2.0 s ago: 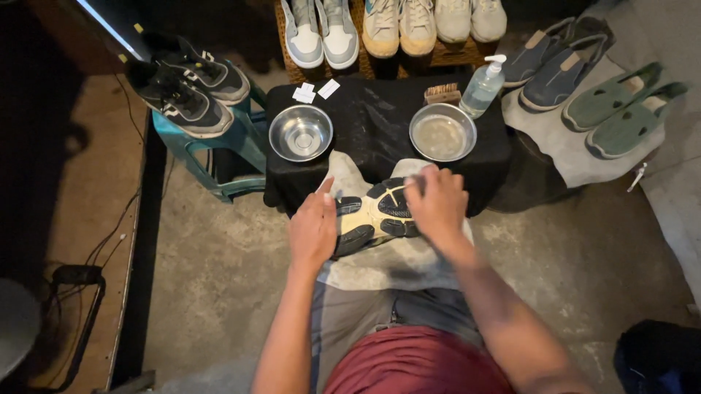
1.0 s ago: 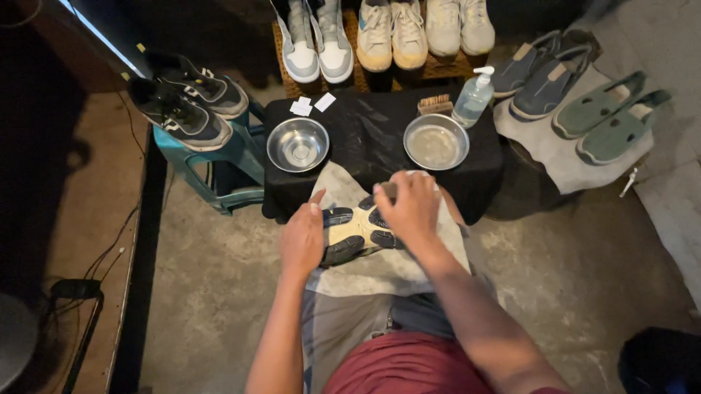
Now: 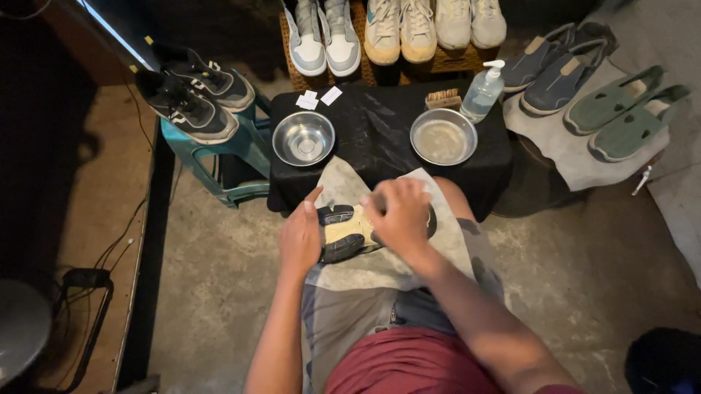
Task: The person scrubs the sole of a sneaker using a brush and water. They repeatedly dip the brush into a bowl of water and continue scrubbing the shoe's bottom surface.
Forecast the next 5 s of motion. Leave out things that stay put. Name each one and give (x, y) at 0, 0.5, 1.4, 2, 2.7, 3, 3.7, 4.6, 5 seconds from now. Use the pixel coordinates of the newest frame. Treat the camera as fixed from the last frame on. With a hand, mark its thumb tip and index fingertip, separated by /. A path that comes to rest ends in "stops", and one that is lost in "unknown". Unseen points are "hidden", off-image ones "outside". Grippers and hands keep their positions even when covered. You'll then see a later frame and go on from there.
dark-backed scrub brush: (380, 202) (365, 217) (358, 228) (376, 219) (394, 208) (417, 196) (354, 226) (359, 226) (365, 221)
left hand: (304, 200)/(323, 185) (293, 205)/(315, 186) (318, 204)/(329, 178) (315, 203)/(335, 176) (317, 202)/(334, 176) (311, 203)/(327, 176) (313, 206)/(325, 180) (323, 203)/(333, 177) (320, 206)/(332, 181)
right hand: (365, 199)/(379, 196) (351, 219)/(363, 205) (345, 230)/(355, 216) (361, 219)/(371, 209) (379, 206)/(391, 196) (401, 193)/(412, 189) (339, 226)/(350, 220) (342, 229)/(352, 215) (350, 221)/(358, 210)

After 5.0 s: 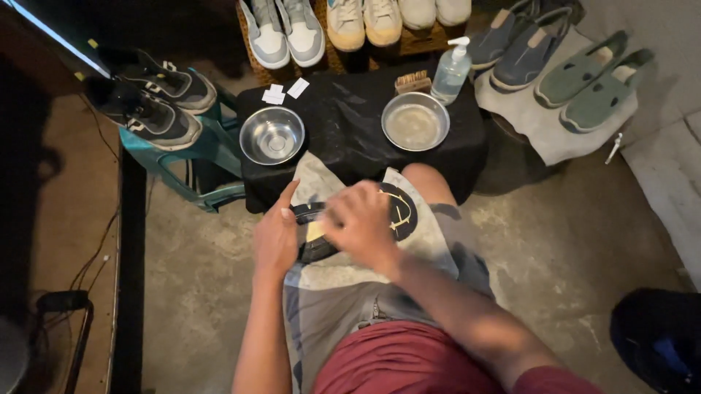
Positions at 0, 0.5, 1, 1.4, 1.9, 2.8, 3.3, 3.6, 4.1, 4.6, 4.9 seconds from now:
dark-backed scrub brush: (338, 217) (329, 220) (356, 194) (366, 189) (374, 184) (361, 195) (329, 222) (364, 193) (344, 227) (355, 235) (353, 212)
left hand: (285, 207)/(299, 179) (278, 205)/(295, 177) (279, 212)/(291, 180) (290, 212)/(296, 179) (291, 215)/(297, 181) (304, 241)/(295, 191) (302, 236)/(294, 187) (296, 235)/(292, 189) (285, 226)/(288, 182) (284, 228)/(286, 184) (288, 221)/(289, 178)
right hand: (323, 218)/(329, 206) (312, 224)/(318, 211) (340, 198)/(344, 182) (351, 192)/(359, 179) (361, 181)/(372, 177) (345, 190)/(355, 190) (313, 227)/(319, 212) (348, 179)/(353, 181) (328, 232)/(334, 217) (339, 241)/(335, 226) (337, 211)/(348, 201)

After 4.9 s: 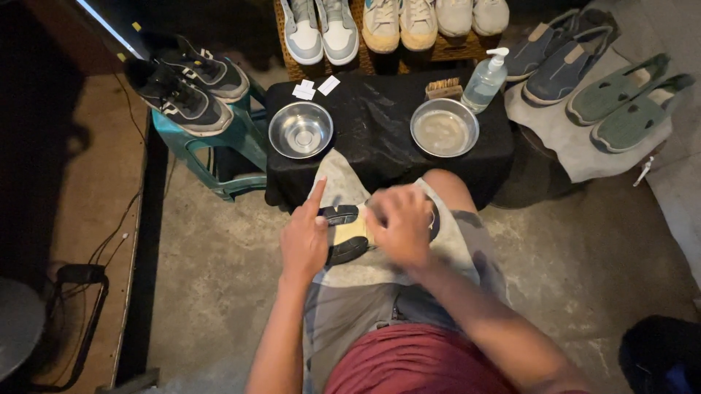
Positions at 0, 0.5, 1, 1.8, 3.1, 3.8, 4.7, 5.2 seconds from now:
dark-backed scrub brush: (380, 214) (383, 242) (411, 235) (405, 248) (383, 233) (384, 198) (387, 214) (384, 207)
left hand: (323, 217)/(323, 175) (317, 215)/(320, 178) (323, 218)/(323, 178) (319, 208)/(321, 171) (322, 226)/(310, 178) (323, 229)/(308, 176) (333, 233)/(319, 181) (321, 234)/(315, 182)
right hand: (365, 211)/(375, 203) (367, 250)/(371, 234) (394, 240)/(398, 226) (388, 250)/(390, 236) (361, 232)/(371, 226) (371, 193)/(383, 190) (370, 209)/(373, 201) (370, 206)/(376, 197)

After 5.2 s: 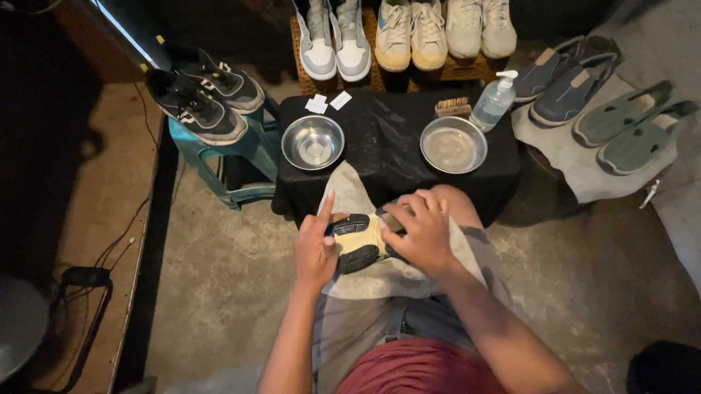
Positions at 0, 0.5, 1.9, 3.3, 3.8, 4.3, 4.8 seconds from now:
dark-backed scrub brush: (394, 221) (420, 201) (388, 222) (389, 221) (382, 219) (383, 229) (430, 198)
left hand: (334, 245)/(328, 194) (332, 243)/(332, 196) (324, 242)/(329, 193) (333, 249)/(330, 188) (336, 251)/(332, 189) (329, 255)/(327, 190) (322, 253)/(324, 190)
right hand: (381, 219)/(387, 211) (406, 195)/(413, 192) (375, 220)/(381, 211) (375, 222)/(383, 213) (366, 219)/(374, 210) (365, 230)/(374, 222) (433, 193)/(426, 186)

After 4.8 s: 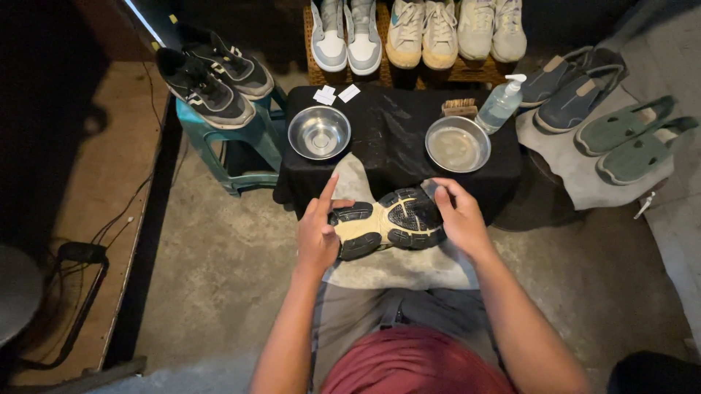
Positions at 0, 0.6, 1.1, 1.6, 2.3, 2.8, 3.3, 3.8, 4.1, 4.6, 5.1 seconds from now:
dark-backed scrub brush: (435, 192) (433, 195) (384, 215) (383, 206) (418, 223) (382, 204) (421, 223) (388, 213) (414, 189) (385, 201) (433, 190)
left hand: (330, 235)/(333, 176) (330, 233)/(332, 175) (340, 238)/(335, 174) (342, 224)/(335, 172) (336, 223)/(336, 174) (343, 235)/(341, 177) (342, 220)/(335, 172) (346, 225)/(339, 177) (346, 227)/(338, 179) (346, 240)/(343, 182) (343, 234)/(339, 180)
right hand: (439, 186)/(431, 180) (432, 208)/(435, 181) (382, 228)/(385, 201) (382, 222)/(387, 193) (420, 237)/(422, 212) (382, 216)/(385, 191) (426, 236)/(422, 212) (385, 228)/(387, 199) (408, 202)/(410, 179) (386, 205)/(382, 182) (431, 199)/(432, 176)

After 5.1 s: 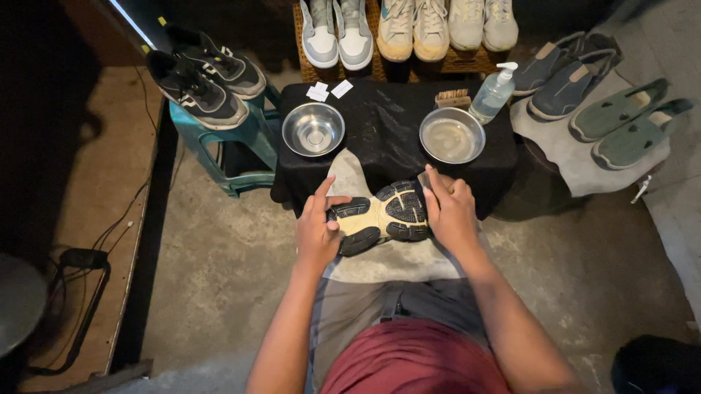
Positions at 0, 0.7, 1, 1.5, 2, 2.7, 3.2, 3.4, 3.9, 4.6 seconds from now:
dark-backed scrub brush: (428, 183) (384, 211) (406, 195) (388, 215) (381, 209) (383, 213) (386, 193) (389, 215) (380, 211) (392, 215)
right hand: (426, 192)/(427, 169) (376, 226)/(368, 203) (397, 206)/(391, 184) (384, 232)/(372, 219) (378, 225)/(368, 199) (378, 230)/(369, 206) (379, 205)/(375, 179) (388, 231)/(371, 207) (375, 227)/(367, 204) (390, 229)/(375, 209)

